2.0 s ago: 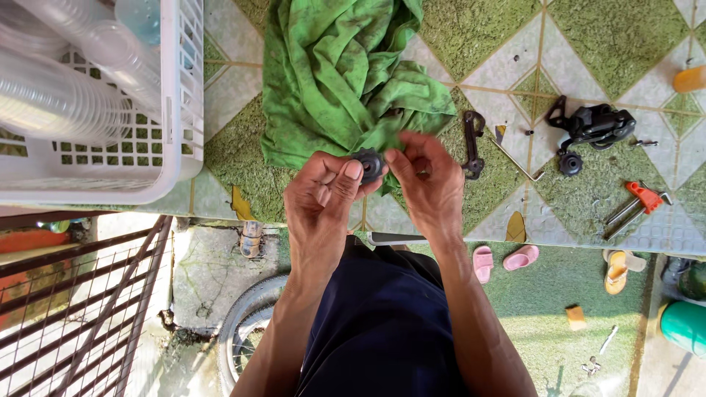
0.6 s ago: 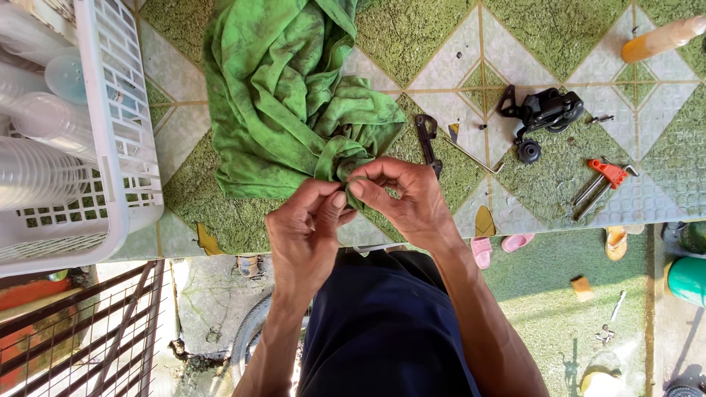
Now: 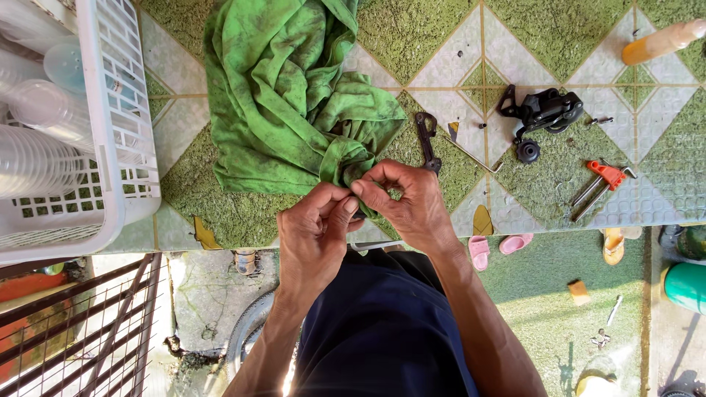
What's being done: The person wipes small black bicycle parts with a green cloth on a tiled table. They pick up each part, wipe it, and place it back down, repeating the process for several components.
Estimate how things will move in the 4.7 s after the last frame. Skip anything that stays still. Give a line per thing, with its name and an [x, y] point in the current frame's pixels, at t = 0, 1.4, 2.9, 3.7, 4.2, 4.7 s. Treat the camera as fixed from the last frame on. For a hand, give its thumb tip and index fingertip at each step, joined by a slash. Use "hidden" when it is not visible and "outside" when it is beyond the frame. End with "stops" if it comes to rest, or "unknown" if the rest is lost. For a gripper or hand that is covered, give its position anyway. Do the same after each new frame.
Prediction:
left hand: [355, 196]/[359, 198] [349, 194]/[353, 172] [341, 183]/[349, 174] stops
right hand: [358, 189]/[365, 189] [429, 213]/[411, 209] [362, 201]/[356, 181] [364, 189]/[356, 179] [368, 185]/[360, 177] [364, 186]/[354, 175]

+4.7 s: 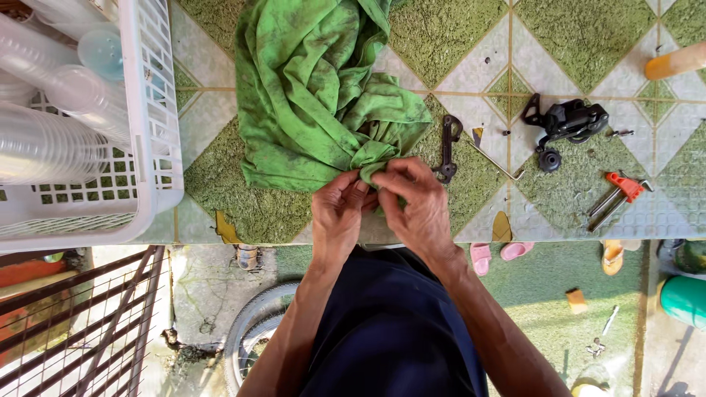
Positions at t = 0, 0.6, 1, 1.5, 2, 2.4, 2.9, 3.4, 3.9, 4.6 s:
green cloth: [320, 94] [322, 92] [320, 90] [319, 86] [337, 75] [352, 72] [347, 75] [328, 77] [335, 75] [349, 87]
black derailleur pulley wheel: [364, 181] [369, 174] [367, 173] [366, 176] [396, 175] [416, 159] [410, 160] [405, 161] [404, 176] hidden
left hand: [366, 180]/[373, 169] [355, 177]/[369, 168] [353, 176]/[366, 167] [355, 176]/[365, 165] [389, 173]/[396, 163] [413, 168]/[416, 145] [406, 167]/[412, 149] [402, 168]/[409, 147] [398, 176]/[407, 162] [429, 179]/[430, 177]
right hand: [387, 184]/[377, 172] [395, 210]/[376, 194] [393, 210]/[373, 199] [392, 193]/[386, 177] [407, 184]/[416, 175] [438, 179]/[440, 169] [422, 192]/[421, 161] [429, 180]/[419, 168] [428, 179]/[421, 161] [431, 151]/[436, 166]

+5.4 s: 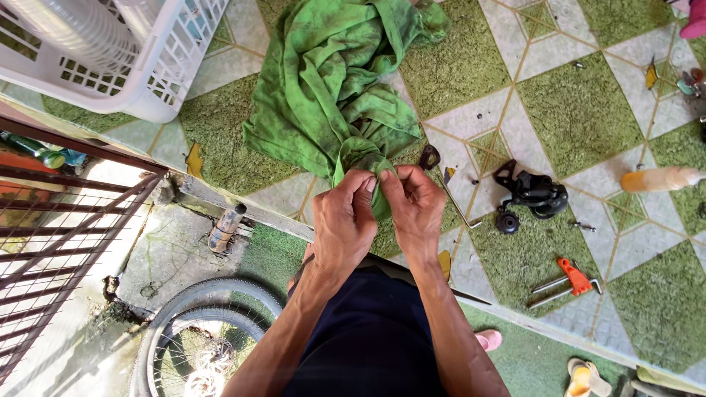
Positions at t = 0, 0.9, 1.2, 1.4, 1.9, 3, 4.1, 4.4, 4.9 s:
green cloth: [333, 90] [339, 77] [336, 71] [339, 65] [344, 70] [338, 74] [340, 75] [335, 75] [334, 88]
left hand: [369, 180]/[371, 180] [356, 197]/[342, 215] [354, 164]/[357, 185] [329, 146]/[344, 154] [378, 183]/[385, 180] [385, 176]/[370, 195] [381, 192]/[398, 177] [379, 187]/[391, 167] [375, 193]/[386, 191]
right hand: [384, 174]/[382, 174] [393, 187]/[398, 191] [404, 191]/[409, 199] [417, 187]/[425, 198] [399, 191]/[400, 182] [410, 212]/[409, 196] [403, 182]/[415, 173] [418, 180]/[421, 176] [403, 178]/[404, 180]

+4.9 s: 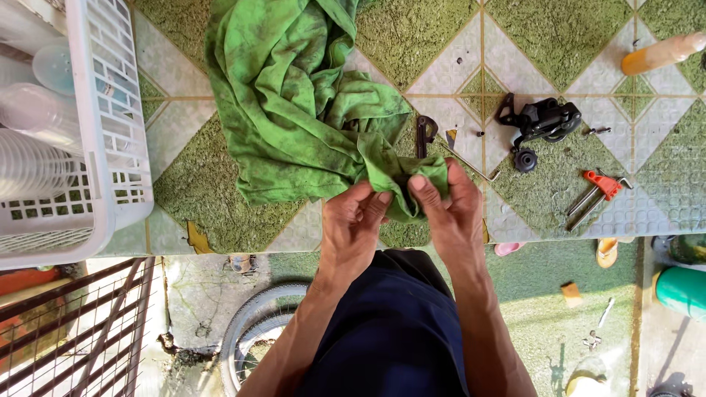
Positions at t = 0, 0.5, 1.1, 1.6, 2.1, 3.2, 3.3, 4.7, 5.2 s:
green cloth: [298, 101] [303, 108] [316, 116] [303, 120] [313, 116] [377, 99] [371, 99] [349, 107] [344, 110]
black derailleur pulley wheel: hidden [418, 176] [342, 183] [283, 198] [366, 155] [471, 155] [457, 164] [437, 174] [438, 173]
left hand: [387, 198]/[397, 191] [348, 196]/[341, 170] [343, 187]/[343, 180] [284, 200]/[288, 193] [368, 160]/[374, 140] [476, 157]/[474, 150] [464, 163]/[458, 155] [436, 177]/[444, 163] [439, 177]/[446, 166]
right hand: [414, 177]/[411, 172] [437, 172]/[438, 152] [446, 170]/[442, 146] [368, 180]/[372, 169] [376, 220]/[378, 219] [491, 194]/[497, 179] [484, 197]/[488, 179] [459, 189]/[456, 175] [466, 190]/[462, 175]

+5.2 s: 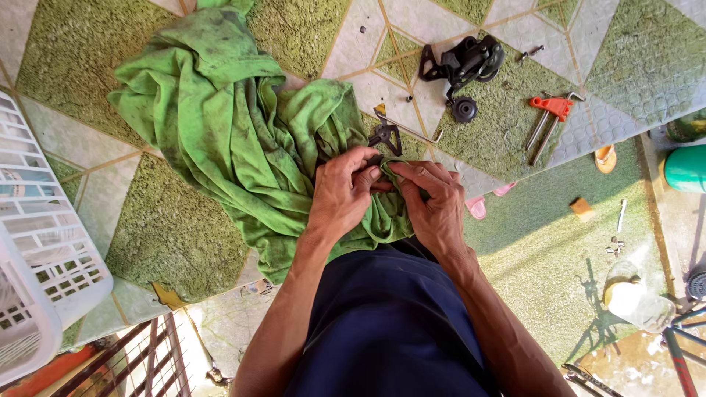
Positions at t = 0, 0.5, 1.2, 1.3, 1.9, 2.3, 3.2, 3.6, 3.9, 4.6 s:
left hand: [375, 168]/[380, 153] [375, 171]/[383, 151] [374, 162]/[378, 148] [375, 163]/[375, 154] [373, 158]/[370, 149] [373, 160]/[372, 151] [370, 162]/[372, 152] [371, 164]/[376, 152] [369, 161]/[375, 150] [372, 153]/[373, 140]
right hand: [403, 175]/[393, 161] [400, 177]/[388, 164] [390, 190]/[389, 162] [391, 181]/[390, 154] [397, 199]/[391, 165] [397, 189]/[392, 157] [401, 187]/[388, 157] [405, 186]/[391, 157] [405, 184]/[389, 154] [401, 168]/[418, 137]

